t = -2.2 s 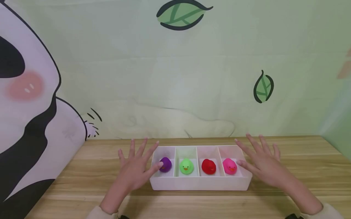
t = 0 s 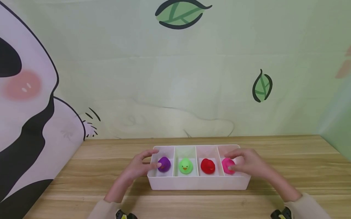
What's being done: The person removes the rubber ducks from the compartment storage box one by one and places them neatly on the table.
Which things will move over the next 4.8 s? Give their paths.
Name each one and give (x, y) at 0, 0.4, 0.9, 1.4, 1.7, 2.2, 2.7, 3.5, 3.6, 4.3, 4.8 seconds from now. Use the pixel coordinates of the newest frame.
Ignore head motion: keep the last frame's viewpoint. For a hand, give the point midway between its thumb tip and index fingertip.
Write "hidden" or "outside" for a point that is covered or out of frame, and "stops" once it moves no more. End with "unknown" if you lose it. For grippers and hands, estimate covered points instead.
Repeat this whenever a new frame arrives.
pink rubber duck: (228, 165) (228, 165) (229, 165) (228, 161) (231, 156) (236, 145) (241, 138) (239, 141) stops
right hand: (220, 158) (220, 160) (220, 162) (223, 157) (225, 153) (231, 142) (236, 134) (232, 136) (232, 137) (233, 137) (234, 133)

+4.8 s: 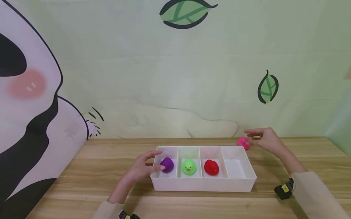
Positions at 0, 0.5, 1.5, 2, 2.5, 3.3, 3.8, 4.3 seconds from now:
red rubber duck: (211, 167) (211, 167) (211, 167) (211, 167) (211, 167) (211, 168) (212, 163) (216, 157)
right hand: (238, 135) (233, 142) (215, 155) (209, 158) (207, 161) (207, 162) (207, 159) (211, 153)

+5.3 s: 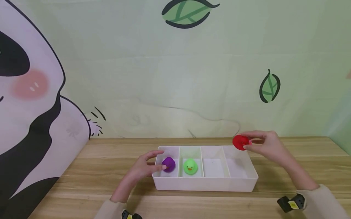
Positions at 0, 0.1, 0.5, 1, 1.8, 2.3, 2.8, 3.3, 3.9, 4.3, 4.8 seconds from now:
red rubber duck: (241, 142) (244, 142) (254, 140) (262, 141) (259, 143) stops
right hand: (235, 138) (238, 136) (248, 135) (254, 136) (252, 138) (252, 139) (251, 136) (243, 137) (223, 144) (207, 149) (194, 153)

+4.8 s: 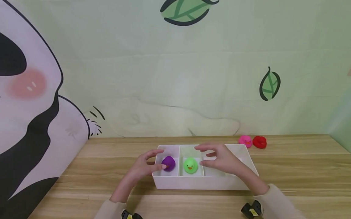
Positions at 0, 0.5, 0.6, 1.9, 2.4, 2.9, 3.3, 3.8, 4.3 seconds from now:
green rubber duck: (190, 165) (190, 165) (190, 165) (191, 166) (193, 160) (198, 155) (208, 151) (226, 147) (241, 140)
right hand: (194, 152) (187, 156) (186, 157) (186, 159) (190, 155) (195, 151) (204, 147) (221, 143) (235, 137)

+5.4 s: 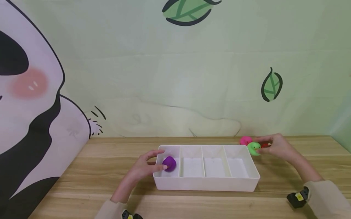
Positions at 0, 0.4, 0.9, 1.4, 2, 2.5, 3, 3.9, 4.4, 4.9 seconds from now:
right hand: (245, 144) (244, 147) (244, 150) (244, 150) (243, 143) (233, 147) (219, 151) (188, 155) (175, 155) (166, 157)

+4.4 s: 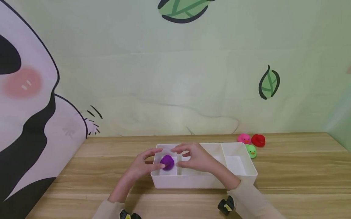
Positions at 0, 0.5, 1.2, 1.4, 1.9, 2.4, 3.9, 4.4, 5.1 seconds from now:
purple rubber duck: (167, 162) (167, 162) (165, 162) (165, 162) (166, 160) (168, 160) (205, 149) (222, 144) (246, 141)
right hand: (172, 154) (164, 156) (163, 160) (163, 160) (161, 158) (163, 155) (200, 145) (217, 142) (240, 139)

